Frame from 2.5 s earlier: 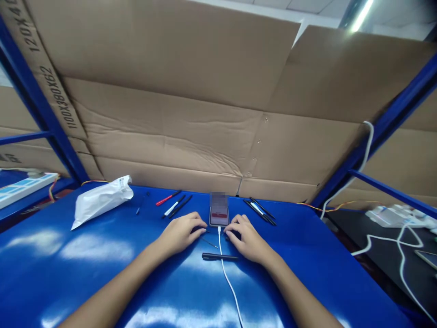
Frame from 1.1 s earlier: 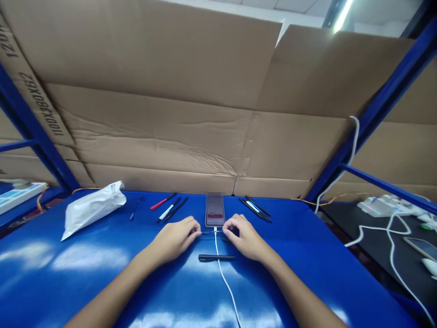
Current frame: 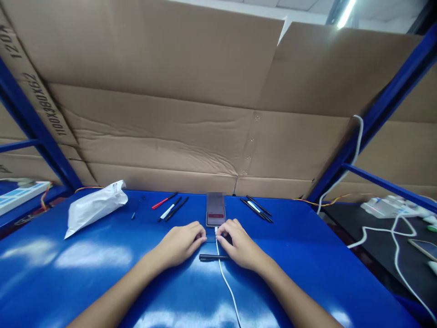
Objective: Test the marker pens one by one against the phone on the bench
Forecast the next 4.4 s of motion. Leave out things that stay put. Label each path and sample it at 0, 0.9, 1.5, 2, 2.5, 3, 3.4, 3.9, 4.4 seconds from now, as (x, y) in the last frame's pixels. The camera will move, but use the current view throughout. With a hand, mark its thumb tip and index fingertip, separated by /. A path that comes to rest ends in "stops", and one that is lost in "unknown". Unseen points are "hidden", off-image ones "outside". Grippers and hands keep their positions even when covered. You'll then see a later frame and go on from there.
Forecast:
black marker pen: (215, 258) (215, 239) (213, 226) (212, 227) (210, 233) (200, 229) (201, 228) (202, 230) (205, 220)
left hand: (204, 238)/(202, 241) (208, 243)/(212, 242) (200, 229)/(204, 230) (201, 229)/(206, 230) (207, 239)/(215, 234) (201, 232)/(203, 227) (201, 228)/(204, 230) (212, 231)/(209, 239) (203, 223)/(204, 223)
right hand: (219, 235)/(218, 239) (232, 223)/(229, 221) (229, 227)/(225, 226) (228, 227)/(223, 225) (220, 237)/(215, 234) (229, 224)/(223, 215) (225, 230)/(220, 220) (212, 235)/(216, 235) (226, 224)/(220, 224)

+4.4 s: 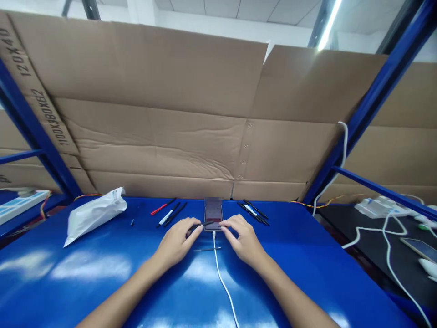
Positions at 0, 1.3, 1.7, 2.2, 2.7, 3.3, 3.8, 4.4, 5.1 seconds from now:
thin pen refill: (208, 249) (213, 239) (221, 225) (216, 230) hidden hidden hidden hidden hidden
left hand: (202, 227)/(202, 227) (196, 225)/(202, 224) (194, 223)/(199, 222) (203, 233)/(210, 230) (202, 233)/(209, 229) (203, 233)/(210, 230) (203, 233)/(211, 229) (202, 232)/(209, 227) (202, 231)/(208, 227)
right hand: (223, 227)/(218, 227) (222, 240)/(221, 242) (231, 224)/(231, 228) (223, 230)/(220, 234) (223, 230)/(221, 233) (222, 231)/(220, 233) (222, 232)/(219, 234) (231, 236)/(226, 229) (226, 225)/(222, 224)

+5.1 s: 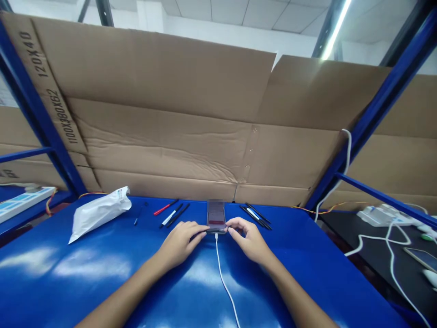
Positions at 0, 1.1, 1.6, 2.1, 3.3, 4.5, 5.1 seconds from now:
black marker pen: (210, 231) (214, 234) (216, 237) (217, 235) (208, 228) (178, 214) (177, 216)
black marker pen: (255, 217) (255, 217) (255, 217) (255, 217) (255, 217) (251, 204) (217, 232)
left hand: (205, 233)/(211, 230) (208, 239)/(218, 236) (209, 241)/(218, 240) (209, 240)/(218, 236) (204, 221)/(204, 209) (179, 219)/(176, 208) (205, 237)/(211, 230)
right hand: (229, 228)/(225, 227) (223, 232)/(223, 238) (223, 233)/(230, 248) (225, 229)/(233, 249) (222, 231)/(220, 248) (258, 205)/(255, 209) (225, 229)/(225, 232)

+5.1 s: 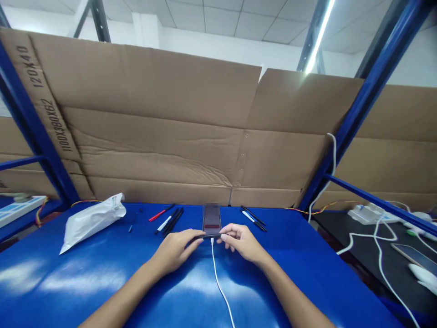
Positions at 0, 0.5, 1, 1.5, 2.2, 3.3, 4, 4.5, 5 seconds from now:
black marker pen: (212, 236) (212, 238) (213, 238) (210, 237) (205, 246) (201, 241) (190, 257) (196, 245) (192, 235)
thin pen refill: hidden hidden hidden hidden hidden hidden (204, 241) (195, 253) (195, 253)
left hand: (201, 241)/(207, 235) (203, 241)/(207, 244) (203, 241)/(206, 246) (203, 238)/(204, 242) (206, 251)/(208, 243) (195, 237)/(191, 249) (195, 243)/(198, 246) (195, 239)/(198, 241) (193, 235)/(197, 237)
right hand: (220, 233)/(220, 236) (221, 232)/(226, 243) (223, 227)/(229, 247) (220, 232)/(223, 244) (219, 235)/(226, 256) (219, 237)/(217, 244) (225, 238)/(223, 242) (232, 241)/(227, 242) (231, 241)/(223, 235)

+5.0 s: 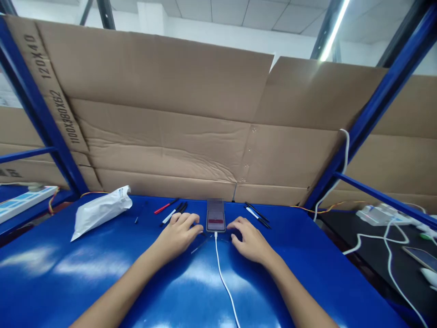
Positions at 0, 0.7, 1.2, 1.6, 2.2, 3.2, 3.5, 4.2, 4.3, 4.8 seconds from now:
black marker pen: (196, 229) (213, 241) (214, 240) (216, 229) (212, 240) (230, 218) (219, 225) (214, 234) (214, 243) (217, 260)
left hand: (196, 229)/(201, 231) (210, 238)/(210, 238) (211, 242)/(211, 243) (204, 231)/(209, 228) (202, 227)/(191, 240) (202, 222)/(201, 225) (200, 221)/(205, 217) (203, 239)/(210, 230) (204, 246)/(210, 242) (207, 242)/(208, 245)
right hand: (235, 237)/(227, 230) (218, 248)/(220, 250) (214, 254)/(213, 244) (230, 226)/(230, 237) (217, 248)/(218, 249) (227, 227)/(227, 230) (228, 231)/(222, 227) (226, 238)/(223, 236) (226, 245)/(224, 247) (227, 242)/(226, 246)

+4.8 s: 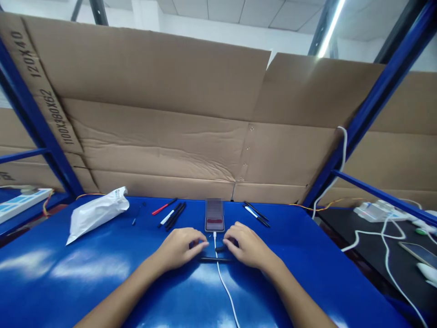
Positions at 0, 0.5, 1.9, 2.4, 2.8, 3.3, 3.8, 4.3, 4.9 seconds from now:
small pen tip piece: hidden hidden (227, 224) (216, 231) (218, 231) (214, 234) (215, 234) (215, 239) (208, 241)
left hand: (206, 243)/(207, 245) (205, 235)/(207, 239) (207, 232)/(213, 232) (212, 235)/(212, 236) (211, 235)/(212, 233) (211, 237)/(213, 236) (211, 237)/(213, 237) (214, 242)/(217, 241) (196, 232)/(197, 235)
right hand: (226, 241)/(225, 246) (224, 241)/(225, 243) (230, 222)/(227, 221) (220, 231)/(222, 231) (223, 228)/(220, 225) (218, 237)/(216, 236) (218, 236)/(216, 240) (218, 237)/(215, 240) (229, 237)/(228, 236)

